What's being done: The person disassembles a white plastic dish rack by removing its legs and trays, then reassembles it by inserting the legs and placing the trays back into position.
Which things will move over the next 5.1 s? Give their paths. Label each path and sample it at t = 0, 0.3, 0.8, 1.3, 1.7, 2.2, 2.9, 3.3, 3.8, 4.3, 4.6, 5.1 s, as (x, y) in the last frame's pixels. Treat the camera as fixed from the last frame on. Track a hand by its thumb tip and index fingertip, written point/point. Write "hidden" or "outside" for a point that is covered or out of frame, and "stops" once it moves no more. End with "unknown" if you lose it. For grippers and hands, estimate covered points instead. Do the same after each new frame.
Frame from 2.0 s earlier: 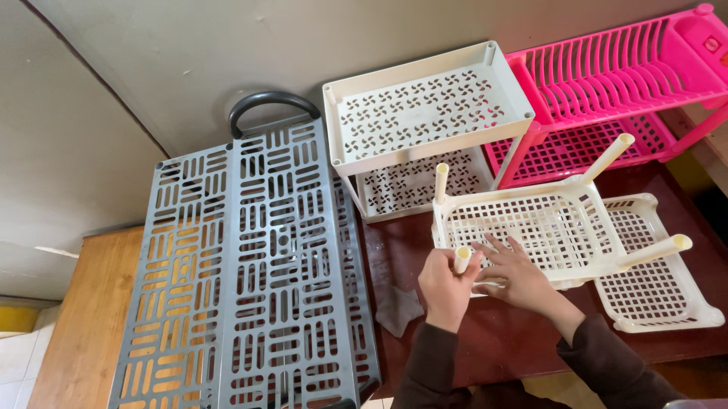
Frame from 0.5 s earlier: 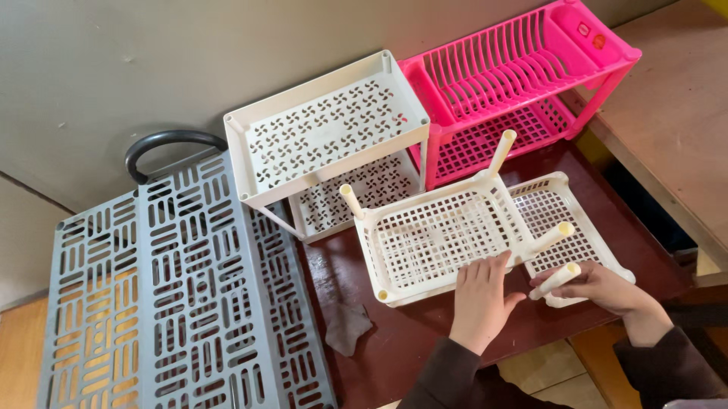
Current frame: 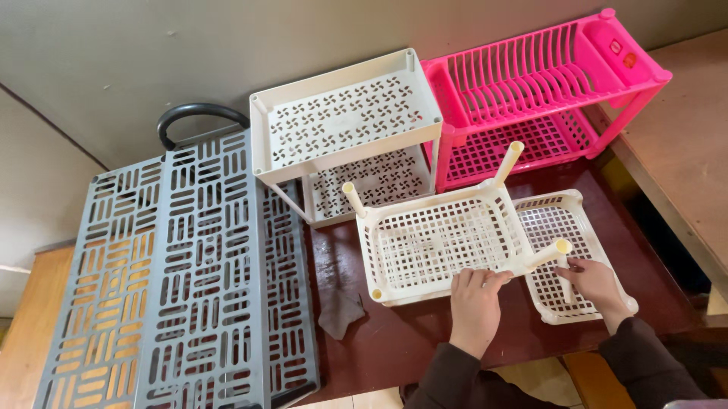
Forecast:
white plastic tube leg: (565, 282) (541, 282) stops
white plastic tube leg: (546, 254) (546, 254) (546, 254) (548, 250) (549, 250) (551, 250) (550, 248) (552, 245) (552, 248) (552, 249) (551, 248) (530, 250)
right hand: (555, 272)/(568, 262) (560, 267)/(564, 257) (532, 277)/(527, 244) (538, 262)/(537, 249) (532, 267)/(540, 243) (542, 262)/(538, 245) (548, 261)/(539, 246) (540, 264)/(542, 238) (553, 261)/(538, 243) (545, 264)/(535, 246) (540, 268)/(540, 241) (540, 266)/(531, 242)

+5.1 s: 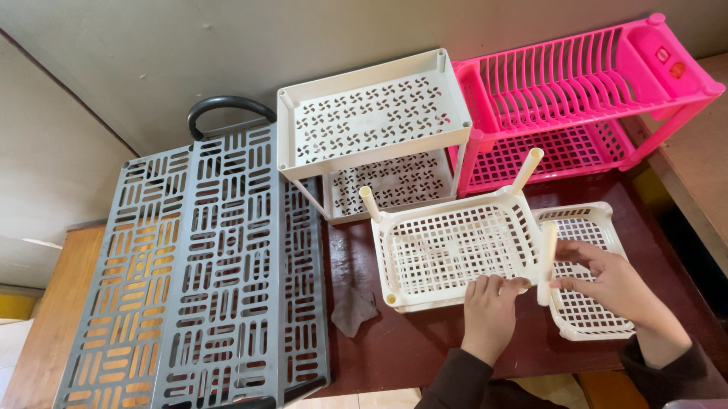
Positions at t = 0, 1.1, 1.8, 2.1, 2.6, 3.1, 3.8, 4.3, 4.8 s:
white plastic tube leg: (547, 264) (553, 332) (546, 273) (615, 252) (558, 296) stops
left hand: (509, 295)/(522, 283) (533, 333)/(544, 326) (532, 295)/(511, 280) (516, 292)/(498, 258) (507, 292)/(501, 261) (412, 239)/(376, 216) (371, 211)/(366, 201) (373, 219)/(374, 198) (376, 212)/(364, 200)
right hand: (556, 280)/(549, 255) (563, 281)/(568, 269) (552, 272)/(542, 264) (611, 232)/(606, 229) (579, 271)/(587, 248) (454, 275)/(446, 247) (407, 280)/(404, 237) stops

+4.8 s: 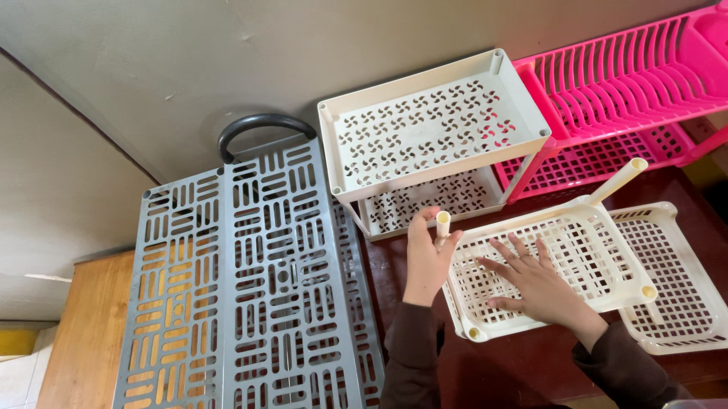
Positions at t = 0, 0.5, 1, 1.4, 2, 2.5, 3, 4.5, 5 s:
white plastic tube leg: (442, 227) (443, 226) (444, 229) (448, 230) (448, 233) (450, 225) (476, 228) (664, 289) (664, 289)
left hand: (454, 231)/(438, 219) (456, 231)/(435, 230) (440, 243)/(433, 222) (456, 263)/(443, 232) (454, 264)/(445, 233) (455, 261)/(446, 233) (453, 261)/(444, 230) (627, 320)/(618, 290) (617, 321)/(614, 290)
right hand: (488, 306)/(480, 258) (486, 308)/(478, 259) (446, 265)/(444, 226) (446, 238)/(435, 229) (440, 243)/(433, 225) (448, 233)/(452, 215) (478, 233)/(469, 212) (674, 254)/(676, 238) (599, 196)/(613, 183)

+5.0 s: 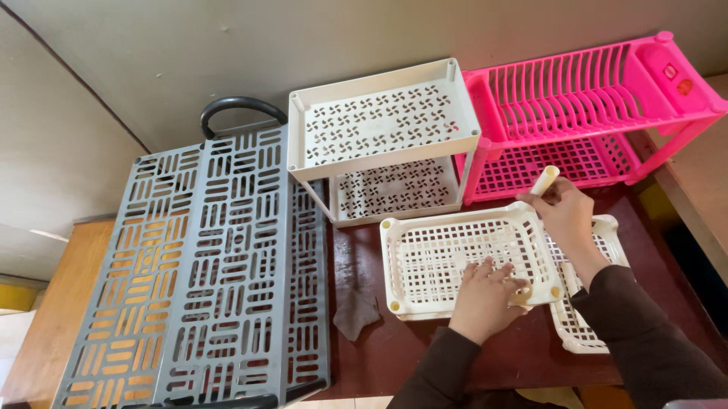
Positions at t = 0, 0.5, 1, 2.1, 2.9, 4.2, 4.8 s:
left hand: (523, 312)/(525, 284) (524, 312)/(521, 281) (519, 312)/(518, 281) (533, 221)/(508, 182) (542, 199)/(528, 190) (545, 198)/(534, 179) (542, 203)/(526, 189)
right hand: (522, 199)/(538, 190) (532, 198)/(531, 190) (525, 199)/(543, 200) (526, 223)/(526, 203) (524, 237)/(525, 227) (525, 235)/(528, 225) (524, 235)/(530, 234)

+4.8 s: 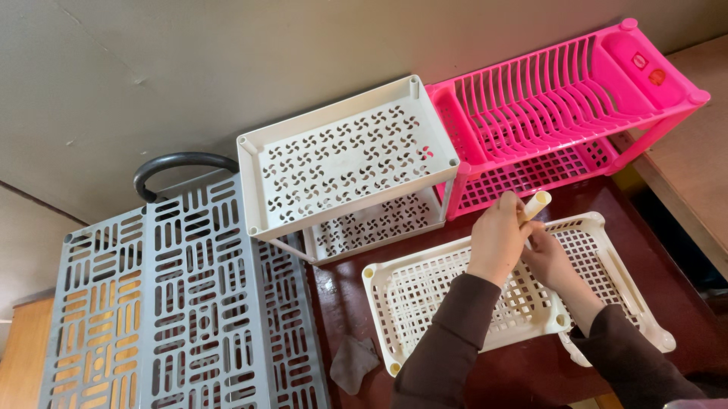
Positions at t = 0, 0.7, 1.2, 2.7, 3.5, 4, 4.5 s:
white plastic tube leg: (532, 208) (533, 207) (536, 208) (521, 235) (596, 280) (616, 285) (616, 285)
left hand: (537, 223)/(519, 210) (533, 221)/(517, 211) (530, 224)/(518, 215) (545, 260)/(530, 256) (609, 343)/(594, 317) (586, 328)/(589, 316) (550, 326)/(552, 315)
right hand: (515, 245)/(521, 242) (515, 244)/(515, 228) (516, 246)/(515, 226) (556, 237)/(538, 220) (610, 286)/(597, 281) (568, 305)/(579, 298) (580, 278)/(581, 274)

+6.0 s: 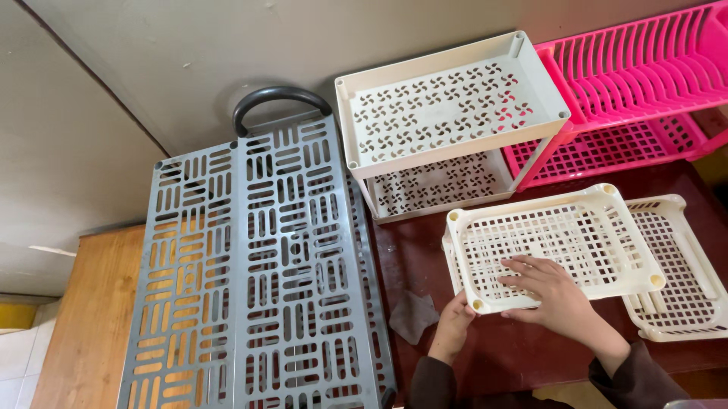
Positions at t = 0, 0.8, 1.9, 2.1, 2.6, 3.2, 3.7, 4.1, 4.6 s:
left hand: (469, 307)/(485, 288) (474, 308)/(486, 312) (529, 309)/(528, 289) (583, 313)/(584, 292) (608, 293)/(605, 288) (608, 286)/(605, 283) (610, 289)/(607, 286) (606, 288)/(603, 286) (613, 290)/(610, 285)
right hand: (507, 314)/(500, 279) (508, 317)/(506, 288) (641, 260)/(642, 248) (667, 250)/(664, 241) (657, 252)/(621, 246) (650, 252)/(612, 247) (660, 259)/(609, 257) (653, 269)/(605, 253) (654, 265)/(604, 255)

